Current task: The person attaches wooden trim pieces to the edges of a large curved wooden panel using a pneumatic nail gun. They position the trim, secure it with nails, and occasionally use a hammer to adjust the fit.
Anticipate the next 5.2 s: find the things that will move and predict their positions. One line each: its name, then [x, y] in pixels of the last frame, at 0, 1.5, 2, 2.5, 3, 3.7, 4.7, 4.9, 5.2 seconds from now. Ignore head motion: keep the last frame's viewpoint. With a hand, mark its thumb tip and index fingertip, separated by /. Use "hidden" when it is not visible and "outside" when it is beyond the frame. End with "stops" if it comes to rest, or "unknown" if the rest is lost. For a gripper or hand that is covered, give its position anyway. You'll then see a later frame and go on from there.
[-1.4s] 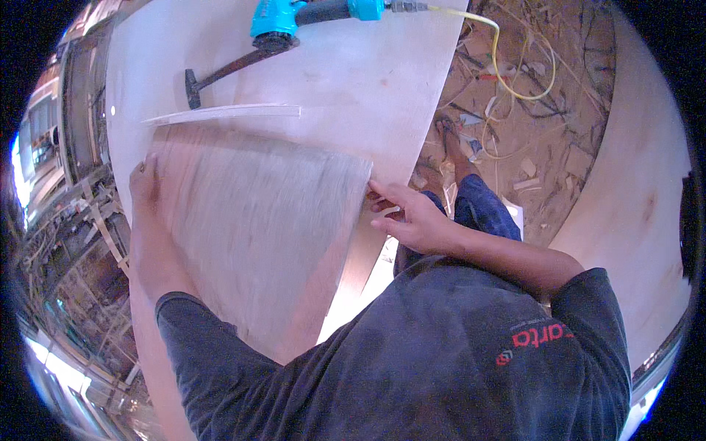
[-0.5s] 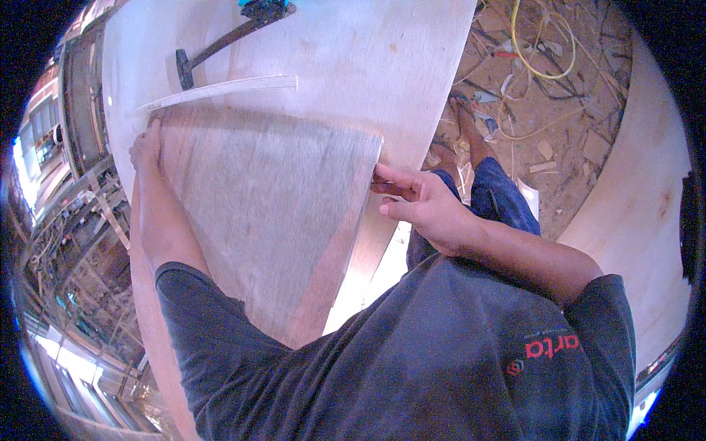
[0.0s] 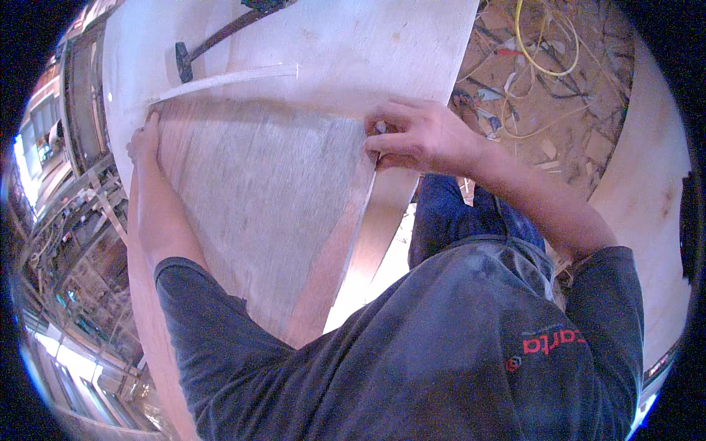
large curved plywood sheet: [232, 254] [212, 294] [245, 330] [260, 320] [248, 311] [286, 294] [276, 292] [280, 279] [288, 263]
left hand: [158, 114]/[142, 130] [189, 113]/[175, 123] [420, 195]/[407, 204] [375, 182]/[355, 213] [363, 177]/[330, 211] [389, 199]/[386, 186] [376, 180]/[388, 173] [375, 174]/[391, 168] [378, 184]/[385, 162]
right hand: [388, 169]/[368, 144] [390, 152]/[354, 133] [383, 131]/[351, 121] [381, 124]/[348, 113] [383, 117]/[351, 103] [382, 96]/[376, 91] [206, 73]/[207, 63] [179, 82]/[167, 72] [198, 69]/[181, 65]

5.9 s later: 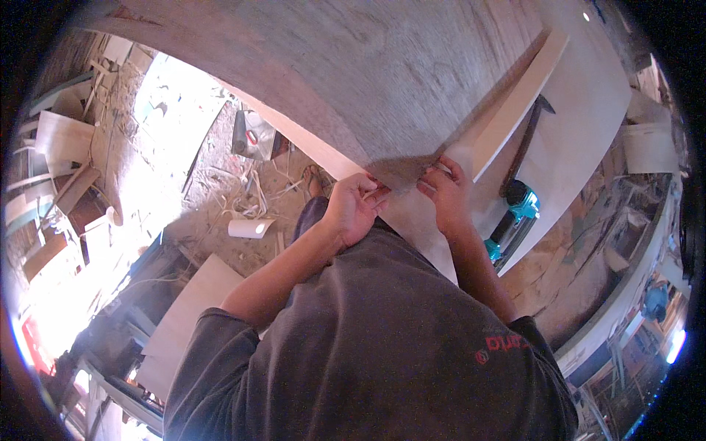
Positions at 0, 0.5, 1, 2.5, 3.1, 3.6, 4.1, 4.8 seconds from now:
large curved plywood sheet: [347, 50] [362, 46] [370, 43] outside outside [281, 13] [293, 27] [295, 14]
pale wooden strip: [518, 107] [518, 107] [518, 107] [526, 118] [503, 123] [507, 104] [497, 126] [497, 126]
left hand: [369, 184]/[378, 176] [381, 187]/[390, 171] [382, 178]/[391, 171] [377, 167]/[375, 172] [355, 168]/[356, 173] [369, 177]/[372, 174] [355, 173]/[352, 156] [363, 161]/[363, 153]
right hand: [429, 171]/[435, 159] [441, 172]/[440, 161] [441, 169]/[443, 159] [461, 178]/[496, 165] [447, 162]/[481, 153] [467, 144]/[494, 137] [380, 201]/[411, 165] [382, 182]/[434, 147]

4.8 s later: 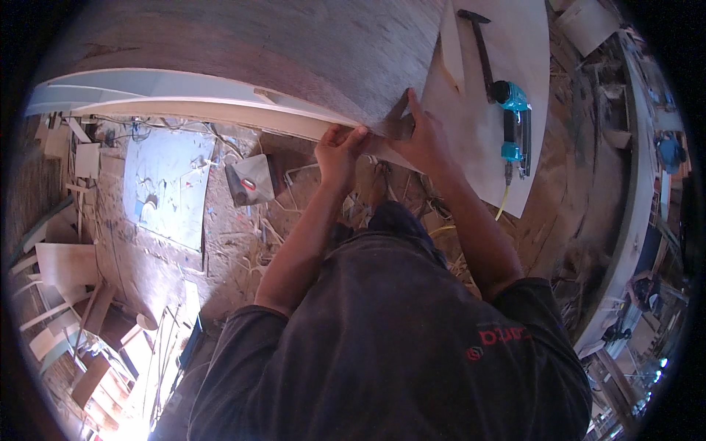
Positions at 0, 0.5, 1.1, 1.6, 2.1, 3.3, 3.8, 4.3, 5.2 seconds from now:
large curved plywood sheet: [248, 33] [244, 40] [237, 33] [248, 33] [252, 39] [235, 32] [241, 28] [236, 21] [227, 17]
left hand: [362, 130]/[358, 125] [363, 130]/[359, 128] [366, 133]/[360, 126] [373, 130]/[366, 125] [376, 136]/[366, 126] [362, 130]/[367, 125] [364, 131]/[371, 130] [386, 121]/[380, 126] [387, 119]/[380, 120]
right hand: [387, 141]/[413, 87] [388, 144]/[410, 93] [421, 47]/[427, 68] [430, 54]/[432, 67] [430, 61]/[431, 73] [423, 61]/[427, 74] [422, 64]/[422, 81] [420, 64]/[421, 82] [390, 141]/[417, 110]

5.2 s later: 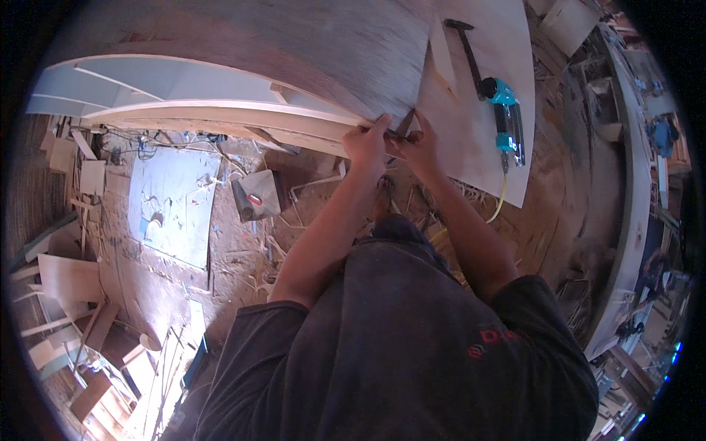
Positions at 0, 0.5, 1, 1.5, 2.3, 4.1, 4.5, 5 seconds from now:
large curved plywood sheet: [243, 28] [231, 3] [224, 6] [224, 19] [260, 26] outside stops
teal pneumatic nail gun: [504, 116] [504, 116] [504, 116] [504, 116] [504, 116] [504, 116] [496, 148] [410, 220]
left hand: [389, 117]/[382, 120] [387, 113]/[379, 119] [385, 115]/[378, 115] [362, 127]/[358, 125] [376, 129]/[365, 130] [384, 139]/[392, 126] [374, 125]/[382, 118] [373, 129]/[400, 126]
right hand: [393, 140]/[415, 112] [398, 155]/[413, 134] [403, 180]/[412, 158] [383, 140]/[410, 102] [390, 140]/[412, 102] [486, 141]/[504, 133] [486, 176]/[508, 163] [379, 240]/[417, 222]

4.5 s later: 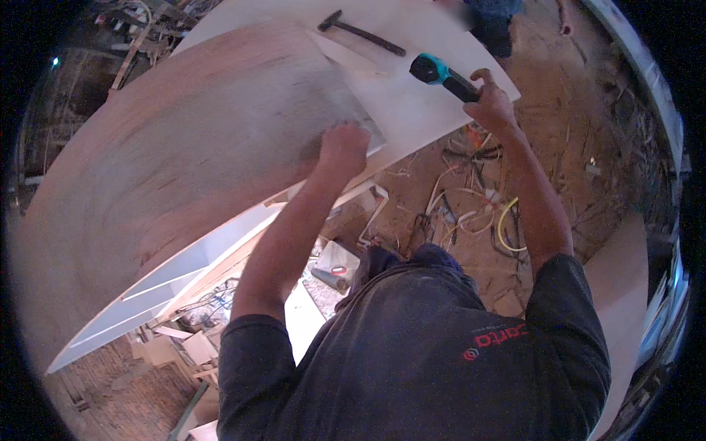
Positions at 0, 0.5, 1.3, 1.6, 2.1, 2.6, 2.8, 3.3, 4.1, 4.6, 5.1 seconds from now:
teal pneumatic nail gun: [450, 79] [439, 205] [383, 208] [382, 195] [386, 191] [390, 148] [388, 145] [376, 133] [440, 213] [429, 160] [420, 142]
left hand: [357, 154]/[358, 142] [361, 157]/[376, 134] [372, 150]/[373, 139] [373, 151]/[374, 139] [374, 153]/[370, 139] [377, 152]/[376, 142] [375, 153]/[377, 144] [381, 151]/[389, 142] [370, 158]/[381, 134] [355, 159]/[365, 114] [357, 160]/[371, 121]
right hand: [469, 105]/[472, 77] [436, 234]/[451, 195] [376, 228]/[382, 222] [375, 216]/[380, 210] [373, 211]/[385, 199] [384, 177]/[393, 151] [385, 176]/[392, 148] [374, 166]/[377, 139] [424, 213]/[437, 208] [413, 156]/[426, 159] [397, 139]/[411, 145]

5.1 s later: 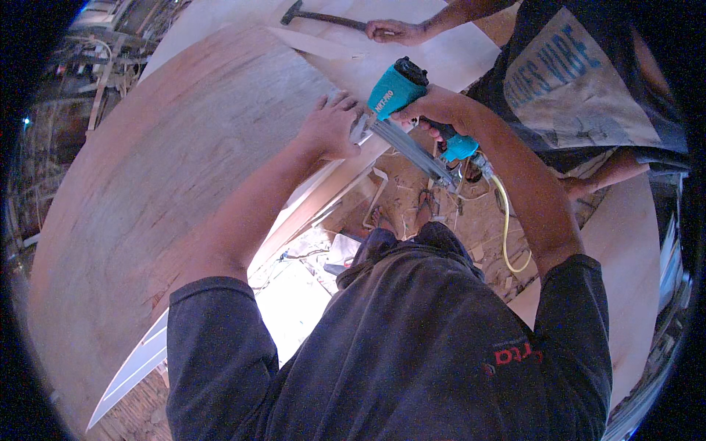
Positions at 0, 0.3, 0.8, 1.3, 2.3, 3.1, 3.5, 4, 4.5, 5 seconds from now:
teal pneumatic nail gun: [417, 119] [415, 118] [411, 120] [403, 115] [405, 118] [444, 163] [441, 176] [444, 218] [414, 253] [431, 275]
left hand: [352, 148]/[359, 105] [351, 148]/[357, 106] [347, 156]/[357, 107] [347, 158]/[358, 119] [314, 164]/[309, 133] [383, 216]/[376, 190] [388, 262]/[375, 252] [382, 307]/[385, 303] outside outside
right hand: [392, 119]/[407, 123] [390, 121]/[404, 124] [387, 124]/[404, 127] [382, 127]/[396, 125] [382, 129]/[395, 125] [430, 166]/[441, 167] [431, 182]/[436, 179] [431, 220]/[441, 218] [411, 257]/[419, 253] [422, 277]/[434, 278]

